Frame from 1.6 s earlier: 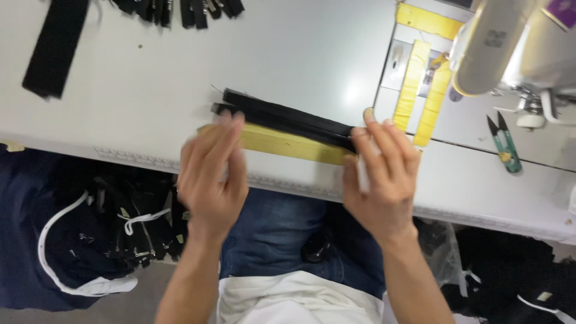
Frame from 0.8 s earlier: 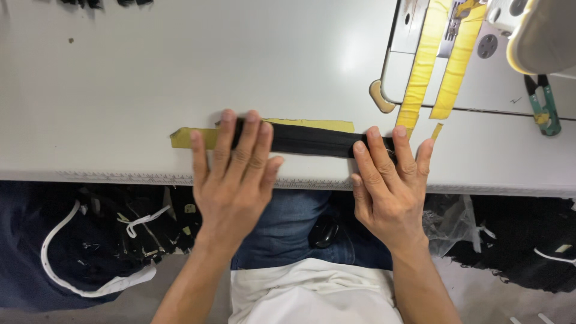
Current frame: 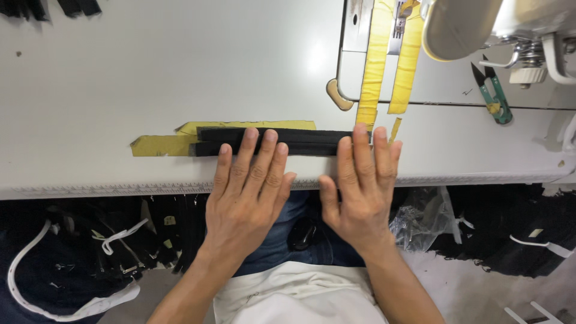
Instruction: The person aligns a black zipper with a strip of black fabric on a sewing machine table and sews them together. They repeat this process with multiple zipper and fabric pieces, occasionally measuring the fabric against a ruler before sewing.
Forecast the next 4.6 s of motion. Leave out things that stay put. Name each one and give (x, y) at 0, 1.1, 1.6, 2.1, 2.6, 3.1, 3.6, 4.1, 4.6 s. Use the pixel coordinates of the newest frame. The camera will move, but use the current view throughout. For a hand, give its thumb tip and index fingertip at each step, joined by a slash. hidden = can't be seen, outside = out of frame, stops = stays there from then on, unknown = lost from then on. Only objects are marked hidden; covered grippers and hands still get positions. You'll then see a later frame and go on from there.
black zipper with sewn fabric strips: (283, 141) (278, 142) (280, 142) (279, 142) (277, 141) (277, 141) (277, 141) (272, 142) (257, 167)
left hand: (294, 172)/(284, 144) (316, 172)/(314, 141) (321, 168)/(320, 139) (328, 170)/(326, 139) (326, 168)/(326, 140) (324, 169)/(323, 141) (324, 169)/(324, 141) (315, 171)/(314, 146) (238, 176)/(221, 175)
right hand: (322, 180)/(343, 141) (328, 176)/(336, 138) (381, 163)/(388, 142) (375, 154)/(375, 162) (348, 140)/(352, 135) (359, 153)/(367, 137) (364, 148)/(364, 145) (344, 148)/(341, 141) (316, 167)/(316, 146)

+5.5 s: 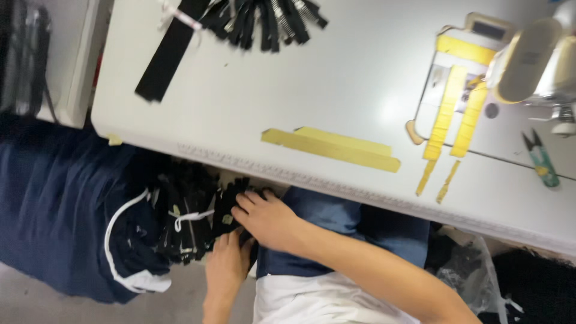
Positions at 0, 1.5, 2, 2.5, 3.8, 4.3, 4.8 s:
black zipper with silver teeth: hidden (388, 179) (414, 159) (399, 150) (399, 150) (402, 143) (403, 146)
left hand: (251, 242)/(241, 231) (412, 214)/(405, 166) (384, 158)/(376, 164) (416, 197)/(429, 186) (397, 184)/(398, 173) (174, 72)/(154, 57) (159, 64)/(149, 62)
right hand: (252, 229)/(236, 211) (423, 215)/(405, 211) (465, 166)/(448, 175) (456, 172)/(472, 160) (403, 182)/(429, 157) (414, 178)/(432, 160) (417, 179)/(432, 159)

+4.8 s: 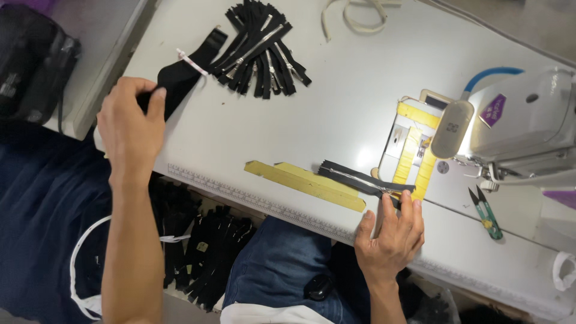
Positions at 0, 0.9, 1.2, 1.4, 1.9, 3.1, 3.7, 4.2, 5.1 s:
black fabric strip: (180, 76) (352, 255) (368, 217) (358, 213) (356, 211) stops
left hand: (160, 92)/(152, 90) (337, 253)/(344, 240) (341, 205)/(353, 197) (304, 200)/(331, 202) (321, 201)/(316, 200) (319, 193)/(311, 194) (321, 191)/(312, 195) (322, 191)/(311, 194) (317, 188)/(303, 194)
right hand: (373, 212)/(386, 196) (368, 273)/(364, 264) (407, 240)/(401, 225) (408, 237)/(393, 223) (398, 235)/(397, 229) (400, 221)/(405, 230) (402, 222)/(407, 231) (401, 220)/(418, 225) (394, 229)/(395, 223)

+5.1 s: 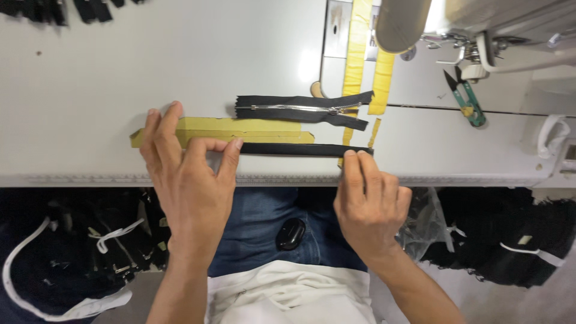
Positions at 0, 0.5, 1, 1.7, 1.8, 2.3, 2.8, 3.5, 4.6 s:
left hand: (237, 140)/(221, 153) (240, 157)/(251, 146) (284, 182)/(291, 157) (290, 179)/(292, 151) (288, 179)/(291, 152) (270, 180)/(283, 154) (285, 182)/(291, 153) (289, 180)/(284, 150) (256, 165)/(248, 146)
right hand: (350, 161)/(350, 153) (351, 180)/(334, 157) (352, 186)/(339, 159) (350, 182)/(339, 157) (349, 179)/(339, 156) (328, 178)/(286, 154) (339, 176)/(304, 151) (384, 185)/(368, 151) (377, 181)/(369, 150)

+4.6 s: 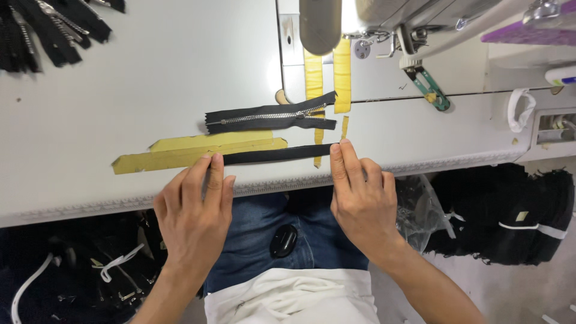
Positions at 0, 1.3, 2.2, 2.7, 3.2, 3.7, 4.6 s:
black fabric strip: (273, 155) (263, 240) (279, 161) (276, 163) (287, 181) (269, 134) (259, 141)
left hand: (229, 174)/(219, 157) (276, 323)/(251, 215) (317, 163)/(307, 153) (311, 160)/(313, 147) (320, 178)/(322, 171) (307, 105)/(304, 102) (304, 101)/(299, 102)
right hand: (349, 174)/(335, 146) (262, 274)/(258, 251) (338, 151)/(330, 145) (342, 156)/(337, 148) (350, 171)/(346, 162) (330, 98)/(331, 83) (327, 90)/(329, 93)

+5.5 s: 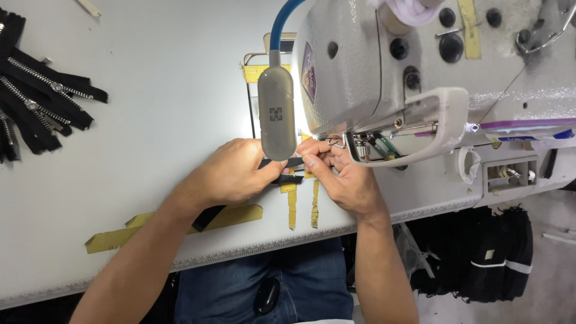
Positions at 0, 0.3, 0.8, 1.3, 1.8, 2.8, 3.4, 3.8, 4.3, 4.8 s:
black zipper with silver teeth: (268, 169) (264, 170) (262, 175) (263, 175) (263, 175) (261, 171) (270, 155) (270, 144) (269, 138) (267, 137)
black fabric strip: (241, 184) (239, 185) (238, 182) (241, 183) (239, 184) (227, 189) (235, 173) (238, 165) (236, 157) (238, 151)
left hand: (282, 159)/(271, 175) (285, 161)/(272, 175) (293, 167)/(298, 170) (293, 166)/(297, 165) (286, 161)/(293, 164) (278, 152)/(282, 159) (278, 145)/(286, 148) (273, 130)/(275, 129) (275, 122)/(275, 121) (273, 112)/(273, 106)
right hand: (305, 159)/(303, 155) (305, 156)/(301, 147) (328, 142)/(313, 139) (310, 153)/(303, 148) (305, 158)/(303, 152) (305, 147)/(302, 153) (299, 137)/(295, 153) (325, 138)/(312, 152) (339, 138)/(331, 147) (315, 150)/(300, 136)

